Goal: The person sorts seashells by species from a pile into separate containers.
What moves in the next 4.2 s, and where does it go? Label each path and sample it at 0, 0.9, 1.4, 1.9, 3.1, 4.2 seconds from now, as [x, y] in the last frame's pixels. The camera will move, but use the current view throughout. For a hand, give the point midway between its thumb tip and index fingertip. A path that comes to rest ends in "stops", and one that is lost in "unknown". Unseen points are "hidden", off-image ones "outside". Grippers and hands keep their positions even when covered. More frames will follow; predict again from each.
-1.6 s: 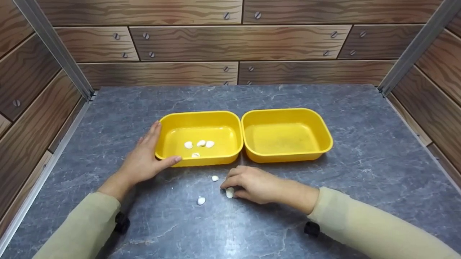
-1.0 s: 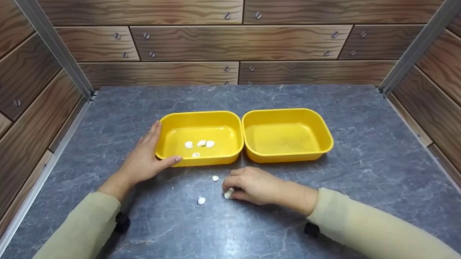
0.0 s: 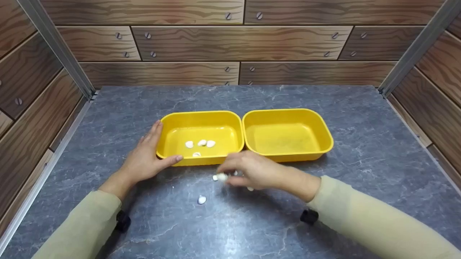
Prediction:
white seashell: [222, 177] [207, 155] [207, 155] [207, 155] hidden hidden
left hand: [180, 141] [180, 142] [180, 141] [180, 142] [186, 139] [212, 195]
right hand: [228, 180] [219, 138] [257, 122] [300, 117] [319, 134] [319, 134]

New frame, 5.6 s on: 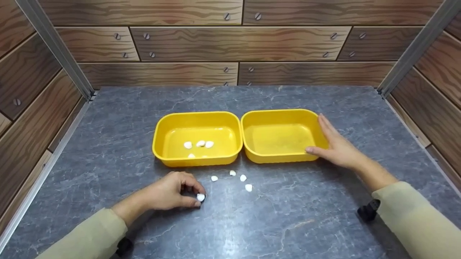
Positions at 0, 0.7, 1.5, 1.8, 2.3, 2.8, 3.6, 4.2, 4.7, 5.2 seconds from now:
white seashell: [201, 197] [227, 152] [258, 129] [264, 129] [264, 153] stops
left hand: [211, 201] [237, 159] [267, 135] [272, 135] [272, 131] [268, 129] [251, 137] [233, 175] [222, 187] [223, 184]

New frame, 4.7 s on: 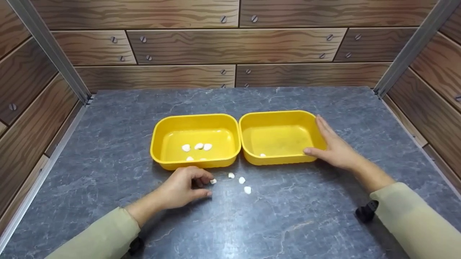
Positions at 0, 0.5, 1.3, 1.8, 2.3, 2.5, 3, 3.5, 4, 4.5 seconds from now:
small white seashell: [213, 181] [213, 181] [213, 185] [214, 188] [212, 188] stops

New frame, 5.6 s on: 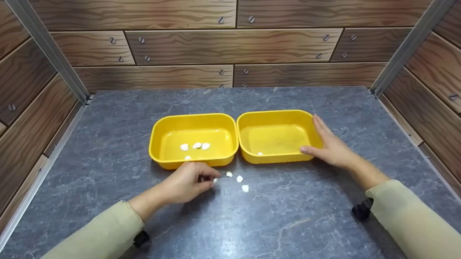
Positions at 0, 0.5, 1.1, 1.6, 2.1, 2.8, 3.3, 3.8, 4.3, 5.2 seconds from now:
small white seashell: [215, 180] [238, 149] [262, 132] [267, 147] stops
left hand: [226, 182] [248, 154] [269, 137] [269, 132] [271, 138] [258, 181] [250, 192] stops

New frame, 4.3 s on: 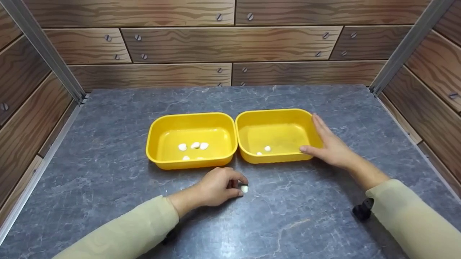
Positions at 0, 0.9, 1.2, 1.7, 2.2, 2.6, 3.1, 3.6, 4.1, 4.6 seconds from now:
white seashell: [244, 189] [243, 190] [242, 191] [242, 187] [246, 177] [250, 155] [260, 129] [263, 123] hidden hidden
left hand: [251, 191] [250, 192] [248, 193] [249, 190] [254, 180] [259, 157] [267, 133] [269, 127] [272, 127] [269, 134]

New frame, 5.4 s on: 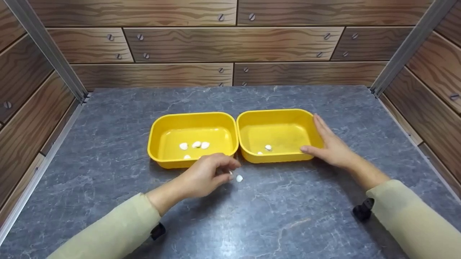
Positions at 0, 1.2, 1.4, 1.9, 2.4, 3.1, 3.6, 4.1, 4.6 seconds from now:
small cream seashell: [230, 173] [230, 173] [230, 177] [230, 181] [228, 186] [228, 185] [225, 183] [225, 180] [239, 164]
left hand: [244, 174] [235, 181] [236, 183] [237, 185] [235, 188] [235, 186] [233, 186] [234, 182] [248, 170]

